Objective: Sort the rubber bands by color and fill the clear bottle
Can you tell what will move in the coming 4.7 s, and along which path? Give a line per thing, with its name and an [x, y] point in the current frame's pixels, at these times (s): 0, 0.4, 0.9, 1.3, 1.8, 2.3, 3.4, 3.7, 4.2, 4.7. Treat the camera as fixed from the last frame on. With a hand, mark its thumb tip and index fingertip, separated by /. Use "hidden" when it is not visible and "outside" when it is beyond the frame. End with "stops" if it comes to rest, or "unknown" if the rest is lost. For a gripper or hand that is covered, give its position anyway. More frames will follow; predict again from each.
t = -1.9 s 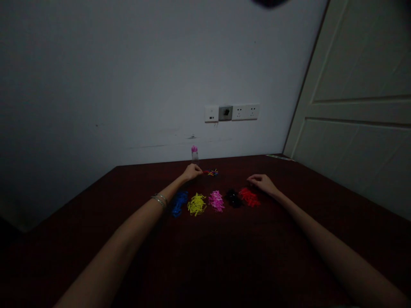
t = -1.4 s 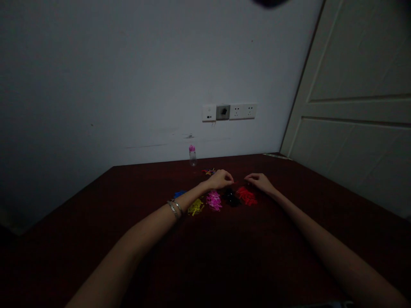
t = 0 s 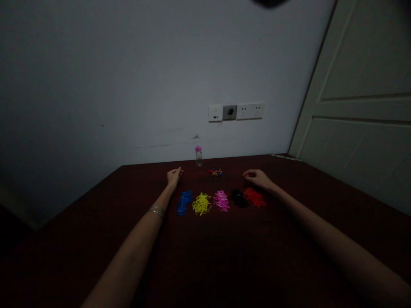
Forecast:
blue rubber band: hidden hidden hidden [221, 173] [210, 179] [186, 192] hidden hidden hidden hidden
left hand: [182, 167]/[183, 172] [182, 167]/[184, 173] [183, 168]/[184, 174] [183, 168]/[184, 174] [183, 168]/[185, 174] [184, 169]/[186, 174] [191, 173]/[191, 176] [201, 174]/[201, 173] [208, 172]/[208, 172] [207, 171]/[208, 173]
right hand: [246, 178]/[243, 177] [226, 176]/[221, 168] [222, 174]/[219, 168] [224, 173]/[221, 166] [214, 180]/[210, 170] [192, 193]/[182, 187] [255, 178]/[253, 175] stops

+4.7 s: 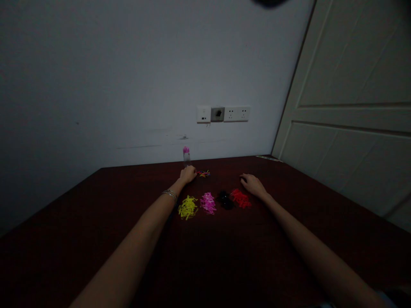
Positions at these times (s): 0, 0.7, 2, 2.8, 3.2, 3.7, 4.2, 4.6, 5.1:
red rubber band: hidden [197, 174] [224, 182] hidden hidden hidden hidden hidden hidden
black rubber band: hidden hidden hidden hidden hidden hidden [208, 175] [213, 176] [225, 192]
left hand: [195, 173]/[196, 174] [196, 173]/[195, 175] [221, 183]/[222, 183] [169, 169]/[172, 173] stops
right hand: [242, 179]/[240, 177] [242, 179]/[240, 177] [242, 179]/[240, 177] [242, 180]/[240, 177] [218, 177]/[216, 177] [207, 178]/[209, 177] [208, 176]/[209, 177] [214, 176]/[213, 177] [228, 192]/[227, 195]

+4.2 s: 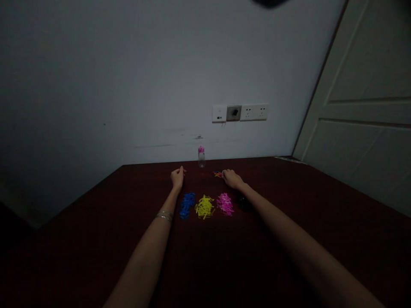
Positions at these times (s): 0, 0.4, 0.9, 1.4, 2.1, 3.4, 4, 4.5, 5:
black rubber band: [223, 175] [228, 176] [242, 193] hidden hidden hidden hidden hidden hidden
yellow rubber band: hidden hidden hidden hidden [215, 176] [209, 187] hidden hidden hidden
left hand: [182, 167]/[186, 172] [182, 166]/[186, 172] [182, 167]/[185, 172] [182, 168]/[186, 172] [214, 177]/[213, 176] [207, 187]/[208, 188] [197, 179]/[196, 180] [188, 172]/[188, 176] [187, 172]/[188, 177]
right hand: [223, 176]/[223, 177] [229, 176]/[228, 177] [246, 194]/[244, 196] [255, 188]/[257, 190] [262, 191]/[263, 193] [263, 191]/[263, 192] [263, 191]/[264, 193] [263, 191]/[263, 192] [247, 180]/[243, 179]

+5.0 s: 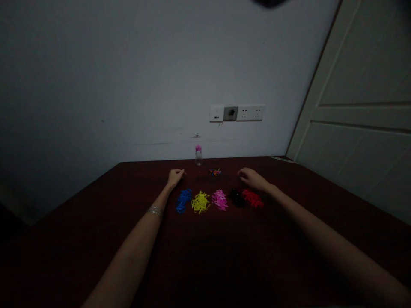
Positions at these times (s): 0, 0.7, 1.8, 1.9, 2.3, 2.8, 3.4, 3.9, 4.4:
blue rubber band: hidden hidden [219, 172] [219, 172] [219, 168] [193, 186] hidden hidden hidden
left hand: [184, 170]/[185, 175] [184, 172]/[186, 176] [183, 173]/[186, 176] [183, 173]/[186, 176] [183, 173]/[186, 176] [183, 173]/[186, 176] [184, 173]/[186, 176] [185, 171]/[187, 175] [205, 173]/[205, 173]
right hand: [241, 178]/[238, 177] [220, 172]/[220, 172] [220, 172]/[220, 173] [221, 172]/[220, 172] [221, 168]/[220, 169] [197, 185]/[195, 185] [217, 178]/[210, 179] [250, 182]/[245, 178] [249, 182]/[244, 178]

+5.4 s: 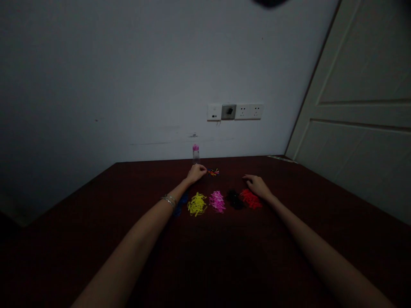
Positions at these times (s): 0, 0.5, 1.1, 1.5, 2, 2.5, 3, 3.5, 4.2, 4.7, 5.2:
black rubber band: [208, 171] [231, 189] hidden hidden hidden hidden hidden hidden hidden hidden hidden
left hand: [206, 171]/[207, 172] [226, 190]/[229, 191] [214, 182]/[217, 181] [190, 173]/[192, 171] [190, 173]/[193, 172] [191, 173]/[193, 174] stops
right hand: [248, 181]/[242, 178] [248, 181]/[242, 178] [248, 181]/[242, 178] [248, 181]/[242, 178] [247, 178]/[242, 175] [226, 173]/[221, 171] [221, 172]/[218, 173] [221, 173]/[221, 174] [226, 170]/[225, 171] [224, 172]/[222, 171] [223, 171]/[222, 173]

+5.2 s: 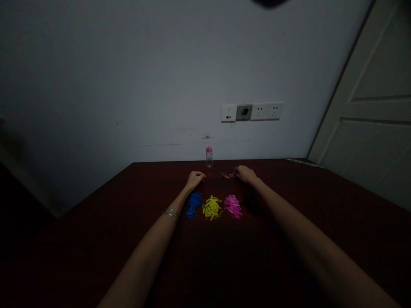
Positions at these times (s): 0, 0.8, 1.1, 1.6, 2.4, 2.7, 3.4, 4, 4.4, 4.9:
yellow rubber band: hidden [235, 172] [236, 167] [222, 187] hidden hidden hidden hidden hidden hidden
yellow rubber band: hidden hidden hidden hidden hidden hidden hidden [221, 174] [220, 173] [209, 192]
left hand: [203, 176]/[206, 177] [203, 176]/[206, 178] [203, 176]/[206, 178] [203, 176]/[206, 177] [202, 176]/[205, 176] [206, 177]/[207, 175] [221, 177]/[221, 176] [219, 174]/[219, 175] [216, 174]/[217, 175] [205, 191]/[206, 192]
right hand: [237, 173]/[235, 175] [237, 173]/[237, 173] [238, 168]/[237, 167] [225, 188]/[222, 182] [247, 181]/[243, 181] [267, 175]/[263, 180] stops

